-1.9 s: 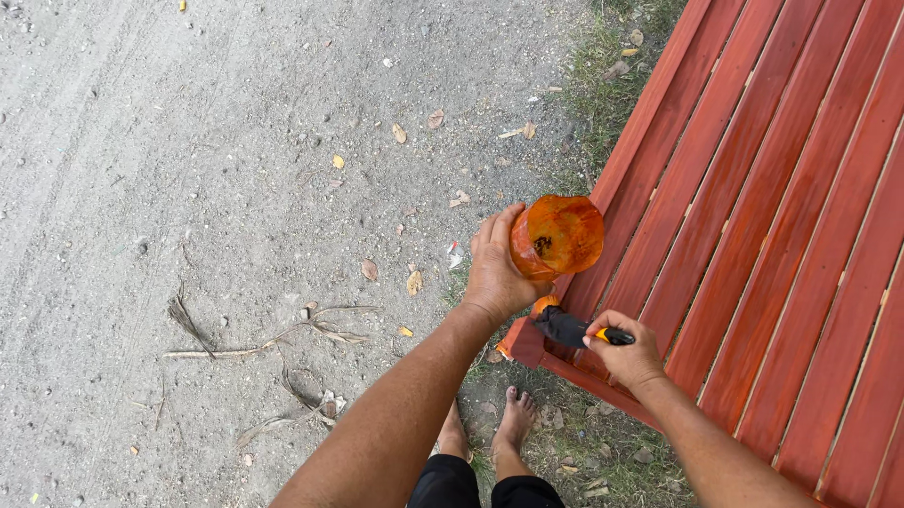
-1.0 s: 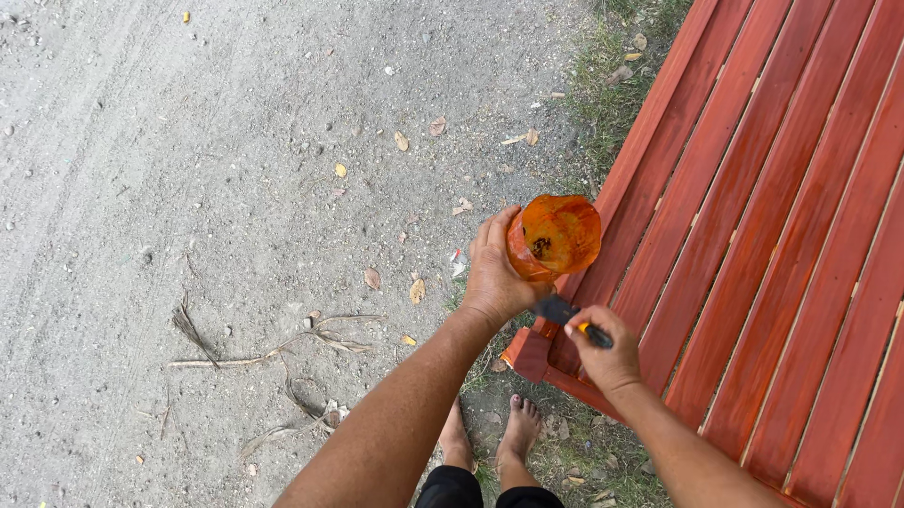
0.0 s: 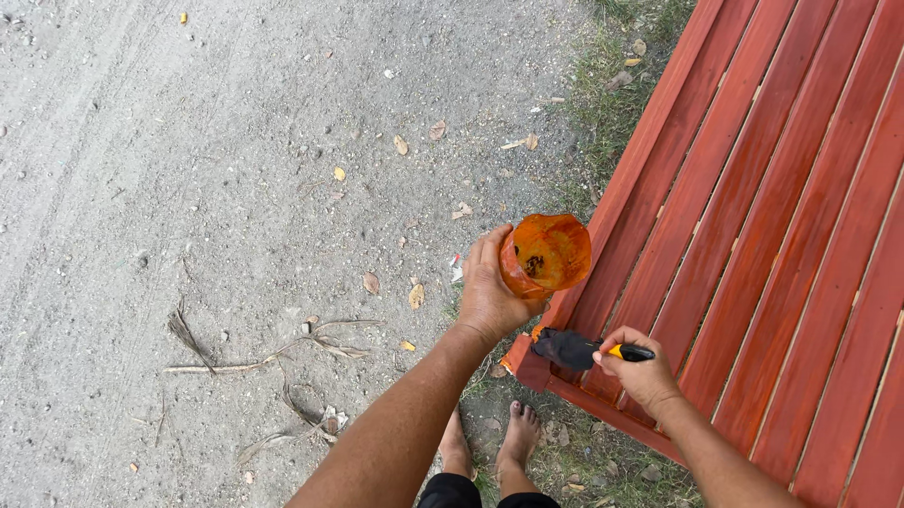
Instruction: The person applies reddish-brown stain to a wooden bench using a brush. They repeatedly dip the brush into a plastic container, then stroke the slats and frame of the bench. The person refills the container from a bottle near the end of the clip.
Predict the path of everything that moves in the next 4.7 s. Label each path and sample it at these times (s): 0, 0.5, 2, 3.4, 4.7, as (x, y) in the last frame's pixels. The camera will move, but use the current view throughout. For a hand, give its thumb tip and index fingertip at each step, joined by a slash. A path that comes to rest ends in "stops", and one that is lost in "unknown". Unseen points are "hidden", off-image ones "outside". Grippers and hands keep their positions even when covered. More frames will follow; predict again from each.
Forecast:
orange-stained cut plastic container: (545, 255) (562, 207) (741, 48) (793, 16) (808, 55)
black paintbrush with yellow-banded handle: (585, 350) (579, 341) (638, 281) (676, 171) (611, 297)
left hand: (550, 303)/(508, 226) (568, 265)/(525, 176) (714, 97)/(721, 12) (754, 58)/outside (762, 98)/(794, 18)
right hand: (597, 351)/(607, 350) (588, 338)/(595, 332) (640, 288)/(650, 291) (680, 174)/(690, 175) (614, 303)/(624, 307)

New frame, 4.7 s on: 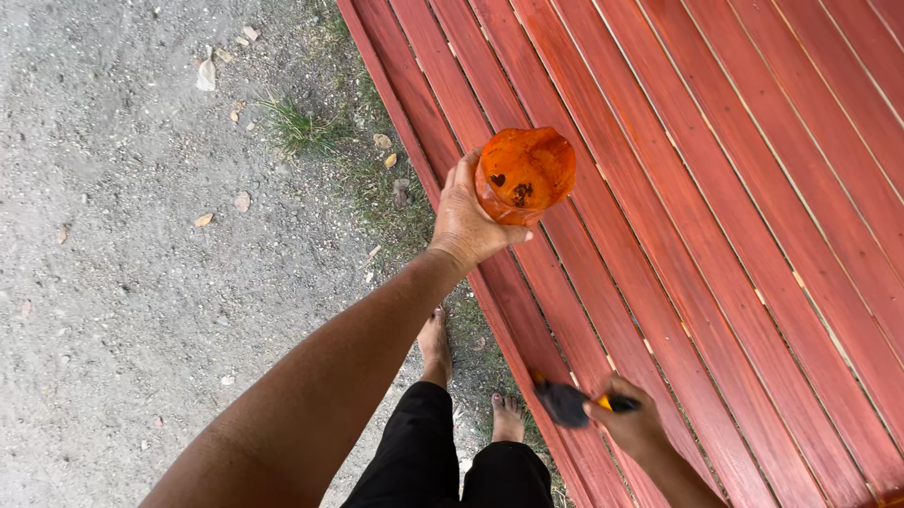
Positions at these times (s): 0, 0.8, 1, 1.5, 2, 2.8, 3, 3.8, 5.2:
orange-stained cut plastic container: (524, 175) (446, 93) (435, 83) (425, 36) outside outside outside outside outside
black paintbrush with yellow-banded handle: (581, 405) (491, 213) (525, 272) (536, 295) (467, 159) (433, 97) outside hidden outside
left hand: (532, 240)/(479, 148) (454, 155)/(403, 72) (444, 142)/(397, 62) (436, 94)/(383, 20) outside outside outside outside outside
right hand: (587, 407)/(597, 404) (497, 214)/(504, 209) (534, 276)/(541, 271) (535, 290)/(542, 282) (474, 160)/(482, 159) (429, 91)/(430, 80) outside (455, 123)/(461, 116) outside

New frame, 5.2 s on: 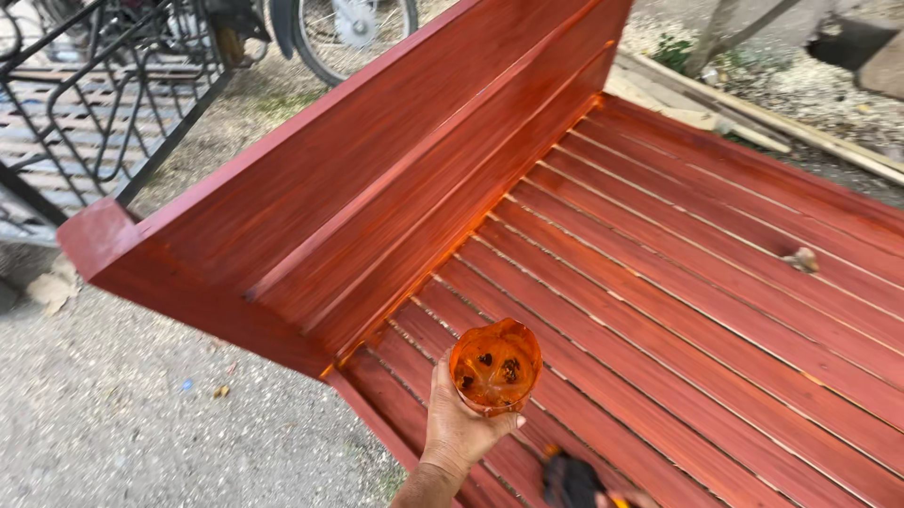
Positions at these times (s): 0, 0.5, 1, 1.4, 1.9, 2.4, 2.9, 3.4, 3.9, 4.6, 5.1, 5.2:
orange-stained cut plastic container: (494, 367) (629, 395) (609, 342) (521, 294) (530, 287) (633, 342) (780, 354) (835, 367) (783, 368) (777, 352) (784, 365) (770, 358)
black paintbrush with yellow-banded handle: (579, 485) (589, 481) (599, 476) (607, 472) (527, 394) outside outside outside outside outside (880, 390) (851, 387)
left hand: (528, 416)/(467, 348) (670, 461)/(597, 375) (636, 396)/(579, 312) (541, 335)/(502, 274) (539, 333)/(511, 270) (638, 397)/(611, 308) (777, 427)/(764, 289) (850, 464)/(827, 329) (774, 453)/(781, 280) (772, 434)/(766, 295) (751, 418)/(782, 285) (748, 426)/(769, 287)

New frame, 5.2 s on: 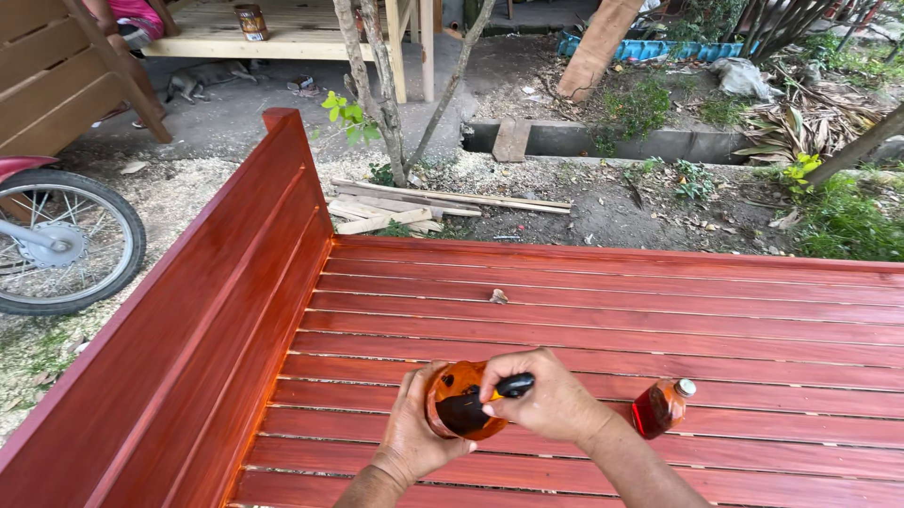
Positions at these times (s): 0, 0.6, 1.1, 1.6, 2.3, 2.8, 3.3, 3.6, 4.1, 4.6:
orange-stained cut plastic container: (463, 399) (461, 386) (476, 398) (457, 395) (396, 382) (373, 392) (366, 393) (358, 400) (360, 402) (381, 413)
black paintbrush with yellow-banded handle: (480, 404) (475, 396) (489, 395) (465, 396) (397, 383) (382, 384) (351, 407) (391, 381) (458, 376) (475, 372)
left hand: (472, 447)/(445, 358) (480, 440)/(444, 363) (479, 452)/(454, 366) (476, 448)/(439, 370) (414, 429)/(375, 358) (391, 433)/(351, 361) (384, 441)/(347, 367) (373, 443)/(326, 371) (372, 428)/(349, 378) (400, 453)/(360, 398)
right hand: (490, 410)/(492, 400) (487, 411)/(483, 405) (495, 393)/(501, 384) (475, 400)/(475, 388) (420, 392)/(413, 382) (396, 395)/(399, 383) (372, 432)/(360, 426) (413, 391)/(412, 379) (503, 357)/(479, 365) (521, 361)/(501, 369)

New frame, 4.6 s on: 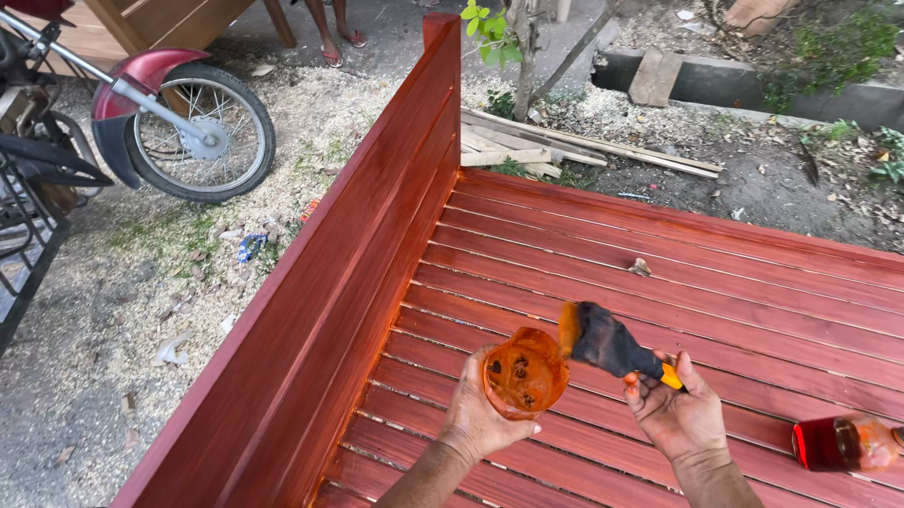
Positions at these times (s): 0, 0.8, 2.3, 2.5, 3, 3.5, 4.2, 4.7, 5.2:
orange-stained cut plastic container: (524, 374) (418, 303) (390, 305) (391, 307) (392, 307) (393, 305) (388, 310) (387, 315) (387, 323)
black paintbrush with yellow-banded handle: (624, 351) (505, 405) (439, 411) (427, 415) (423, 408) (431, 404) (434, 386) (425, 395) (406, 425)
left hand: (546, 422)/(499, 351) (444, 348)/(397, 290) (418, 347)/(390, 303) (417, 350)/(390, 308) (419, 351)/(394, 308) (418, 348)/(392, 304) (413, 353)/(387, 309) (412, 358)/(376, 308) (412, 364)/(374, 315)
right hand: (686, 353)/(659, 356) (535, 406)/(532, 406) (440, 413)/(439, 408) (416, 407)/(416, 405) (411, 404)/(412, 401) (433, 406)/(433, 400) (417, 378)/(416, 378) (411, 385)/(409, 390) (396, 420)/(391, 422)

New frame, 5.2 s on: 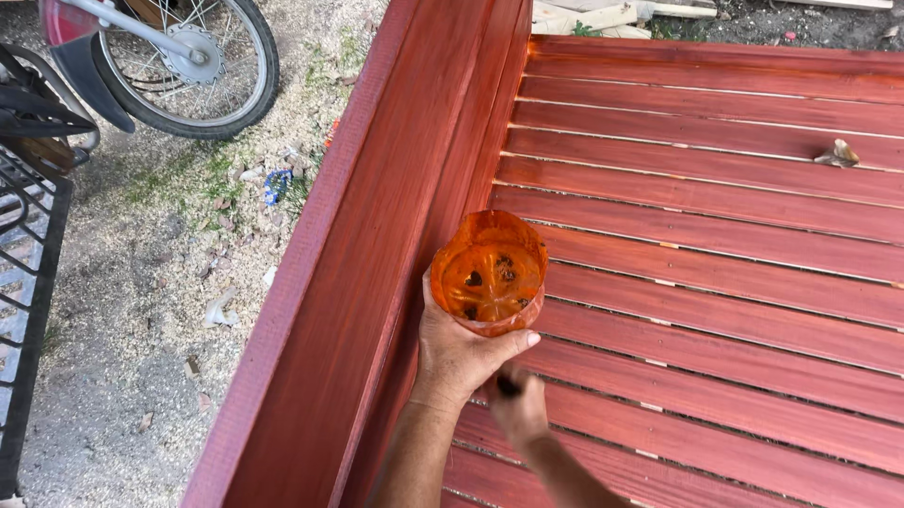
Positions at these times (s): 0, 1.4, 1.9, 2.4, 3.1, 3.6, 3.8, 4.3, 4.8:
orange-stained cut plastic container: (489, 272) (484, 282) (479, 303) (454, 338) (468, 318) (489, 309) (485, 315) stops
black paintbrush with yellow-banded handle: (506, 384) (490, 419) (491, 428) (484, 432) (501, 393) (506, 398) (473, 451) (472, 458) (474, 464)
left hand: (538, 332)/(466, 262) (530, 346)/(461, 267) (522, 369)/(444, 284) (505, 405)/(427, 326) (520, 388)/(436, 301) (535, 386)/(453, 290) (534, 391)/(457, 295) (529, 396)/(454, 308) (533, 391)/(456, 300)
right hand: (492, 379)/(487, 381) (476, 410)/(472, 403) (474, 417)/(472, 412) (465, 431)/(461, 425) (479, 393)/(480, 393) (484, 393)/(485, 393) (463, 446)/(463, 445) (468, 450)/(464, 450) (470, 468)/(466, 466)

